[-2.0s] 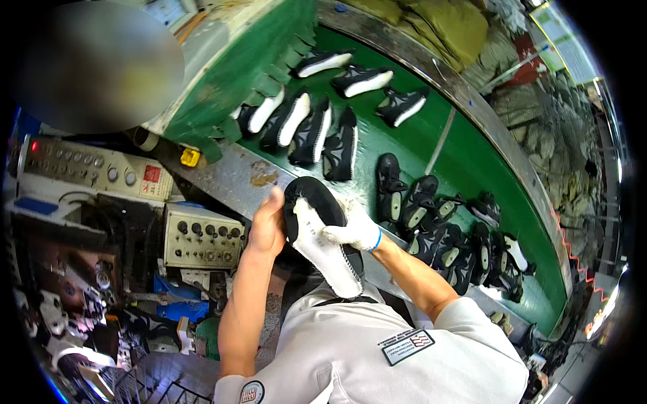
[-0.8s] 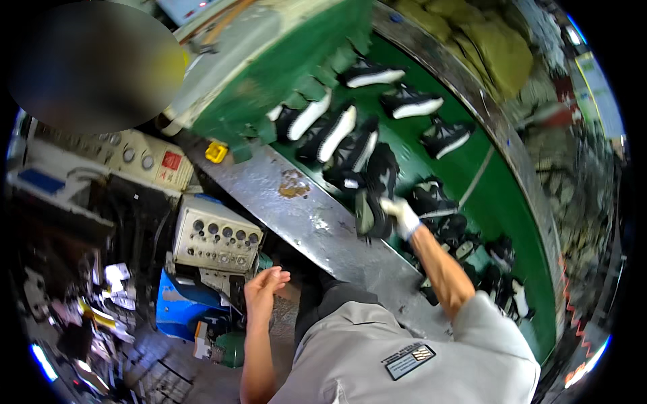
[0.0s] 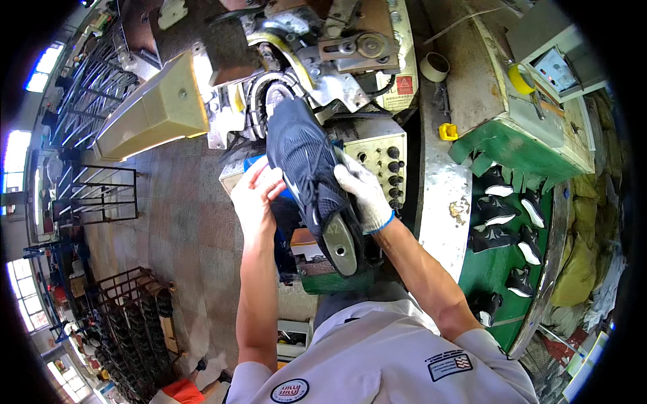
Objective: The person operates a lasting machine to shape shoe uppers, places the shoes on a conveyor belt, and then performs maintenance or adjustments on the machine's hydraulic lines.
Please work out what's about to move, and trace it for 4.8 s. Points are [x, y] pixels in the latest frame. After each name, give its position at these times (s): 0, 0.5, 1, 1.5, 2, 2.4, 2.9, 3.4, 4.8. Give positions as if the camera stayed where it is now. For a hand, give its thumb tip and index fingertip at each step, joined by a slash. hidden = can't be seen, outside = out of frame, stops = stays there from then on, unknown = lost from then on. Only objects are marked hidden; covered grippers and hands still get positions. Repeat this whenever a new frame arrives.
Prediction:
black shoe on a last: [311, 182] [287, 153] [285, 150] [291, 166] [291, 166] [291, 166] hidden hidden hidden
black shoe on a last: hidden hidden hidden hidden [293, 221] [254, 291] [456, 277] [478, 294] [478, 294]
black shoe on a last: [494, 238] [494, 238] [494, 238] [494, 238] [494, 238] [494, 238] [494, 238] [484, 244] [288, 163]
left hand: [278, 172]/[268, 160] [274, 158]/[286, 149] [269, 154]/[289, 156] [270, 181]/[278, 176] [310, 235]/[294, 234] [233, 331]/[244, 301] [267, 206]/[239, 193] [296, 172]/[269, 158] [241, 139]/[241, 130]
right hand: [337, 170]/[330, 154] [311, 141]/[306, 129] [313, 142]/[302, 146] [338, 148]/[333, 146] [407, 213]/[403, 201] [363, 284]/[343, 236] [479, 258]/[469, 252] [483, 240]/[486, 245] [312, 145]/[305, 131]

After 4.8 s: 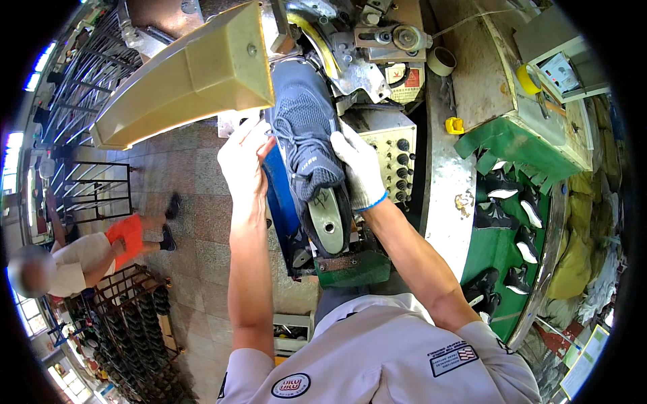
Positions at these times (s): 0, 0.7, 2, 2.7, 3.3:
black shoe on a last: hidden hidden [294, 256] [481, 286] [500, 323]
left hand: [258, 126]/[255, 117] [278, 145]/[299, 139] [296, 258]/[285, 239] [442, 231]/[441, 220] [477, 270]/[469, 259]
right hand: [337, 135]/[326, 120] [328, 134]/[319, 135] [419, 203]/[413, 188] [494, 267]/[474, 222] [520, 301]/[512, 300]

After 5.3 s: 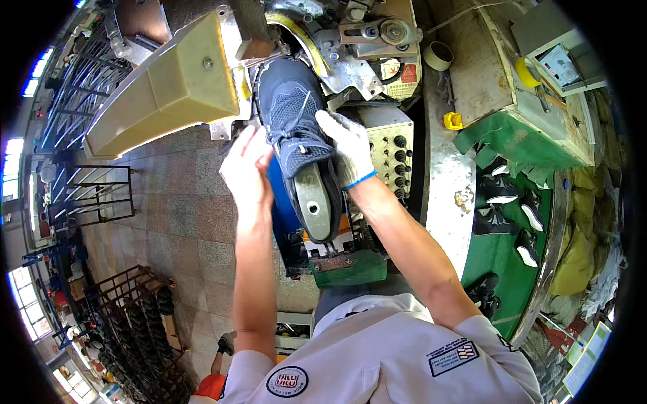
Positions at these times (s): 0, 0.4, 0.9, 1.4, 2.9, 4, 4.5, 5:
black shoe on a last: hidden hidden hidden hidden [466, 289] [484, 289] [474, 285] [474, 285]
black shoe on a last: [300, 146] [297, 145] [305, 140] [311, 175] stops
black shoe on a last: [494, 222] [494, 222] [494, 222] [494, 222] [494, 222] [494, 222] [493, 239] [407, 216]
left hand: [256, 140]/[259, 129] [271, 146]/[297, 148] [291, 153]/[302, 149] [316, 227]/[321, 220] [513, 256]/[501, 263] [464, 242]/[456, 242] [428, 247]/[424, 249] [372, 174]/[371, 177]
right hand: [321, 117]/[316, 116] [320, 118]/[315, 119] [325, 125]/[319, 131] [419, 172]/[401, 167] [489, 294]/[478, 255] [500, 261]/[504, 268] [491, 244]/[488, 239] [435, 213]/[420, 190]

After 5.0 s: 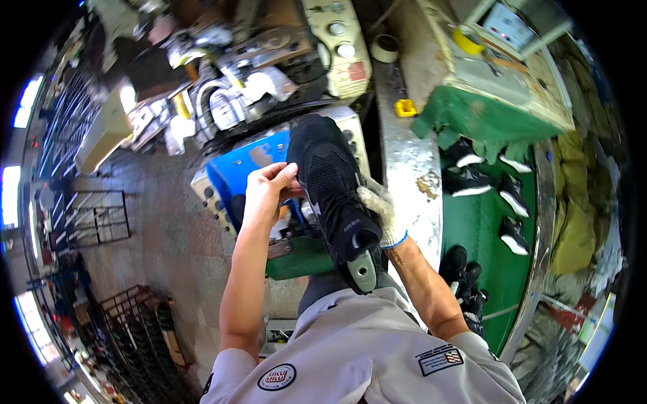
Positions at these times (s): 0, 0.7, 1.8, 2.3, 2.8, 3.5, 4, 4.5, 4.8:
black shoe on a last: [239, 210] hidden hidden [270, 214] [245, 244] [374, 237] [466, 285] [452, 278] hidden
black shoe on a last: [334, 200] [231, 150] [243, 159] [246, 152] [246, 152] hidden hidden hidden hidden
left hand: [292, 165]/[297, 169] [205, 154]/[214, 146] [220, 170]/[236, 165] [284, 223]/[273, 228] [251, 264]/[234, 262] [376, 199]/[383, 189] [443, 226]/[436, 222] [372, 235]/[367, 237] [400, 223]/[397, 220]
right hand: [359, 192]/[348, 173] [247, 135]/[244, 129] [258, 139]/[259, 137] [353, 179]/[353, 173] [305, 215]/[308, 191] [415, 237]/[391, 195] [496, 248]/[487, 259] [509, 236]/[502, 245] [510, 257]/[503, 239]

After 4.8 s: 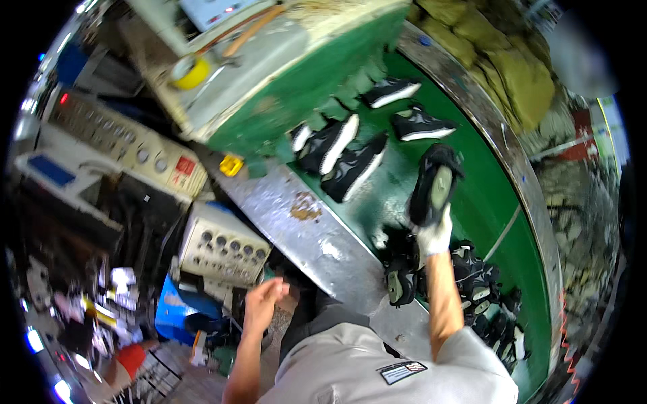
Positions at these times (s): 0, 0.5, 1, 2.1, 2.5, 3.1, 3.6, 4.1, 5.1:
black shoe on a last: hidden hidden hidden hidden hidden [221, 314] [192, 376] [206, 377] [304, 309]
black shoe on a last: [435, 187] [183, 321] [144, 328] [143, 320] [159, 323] [151, 316] stops
left hand: [277, 287]/[280, 282] [163, 311]/[169, 301] [141, 333]/[138, 324] [156, 320]/[153, 312] [163, 327]/[168, 318] [233, 317]/[222, 321] [209, 385]/[187, 392] [151, 364]/[168, 352] [296, 290]/[301, 271]
right hand: [448, 203]/[427, 189] [207, 301]/[201, 291] [147, 313]/[145, 296] [146, 302]/[150, 306] [155, 299]/[159, 296] [214, 294]/[220, 278] [185, 391]/[171, 364] [202, 369]/[185, 340] [309, 282]/[297, 277]

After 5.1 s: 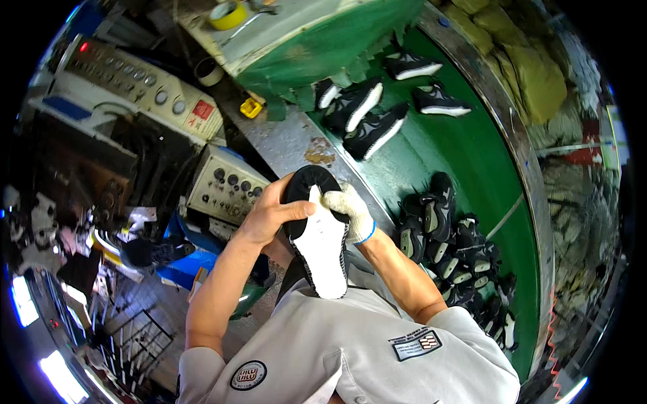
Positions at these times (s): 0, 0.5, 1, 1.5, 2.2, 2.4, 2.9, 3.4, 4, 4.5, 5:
black shoe on a last: [317, 230] [416, 193] [402, 194] [387, 195] [387, 195] [387, 195] [387, 195] [387, 195] hidden hidden hidden
black shoe on a last: [157, 251] [157, 251] [157, 251] [157, 251] hidden hidden hidden hidden [225, 265] [205, 284] [180, 302]
black shoe on a last: [376, 131] [376, 131] [370, 151] [198, 242] [136, 261] [141, 259] [144, 256] [139, 259] [145, 270] stops
left hand: [316, 196]/[321, 184] [336, 200]/[332, 192] [285, 227]/[289, 223] [171, 241]/[176, 234] [135, 268]/[133, 263] [149, 265]/[154, 257] [159, 260]/[162, 250] [155, 260]/[158, 257] [233, 271]/[229, 274] [211, 288]/[205, 293] [150, 334]/[152, 319]
right hand: [327, 197]/[314, 195] [394, 154]/[409, 163] [377, 149]/[368, 145] [211, 215]/[208, 214] [140, 236]/[143, 224] [143, 239]/[146, 231] [146, 238]/[148, 236] [146, 234]/[149, 239] [218, 211]/[228, 204] [197, 240]/[203, 222] [150, 301]/[140, 272]

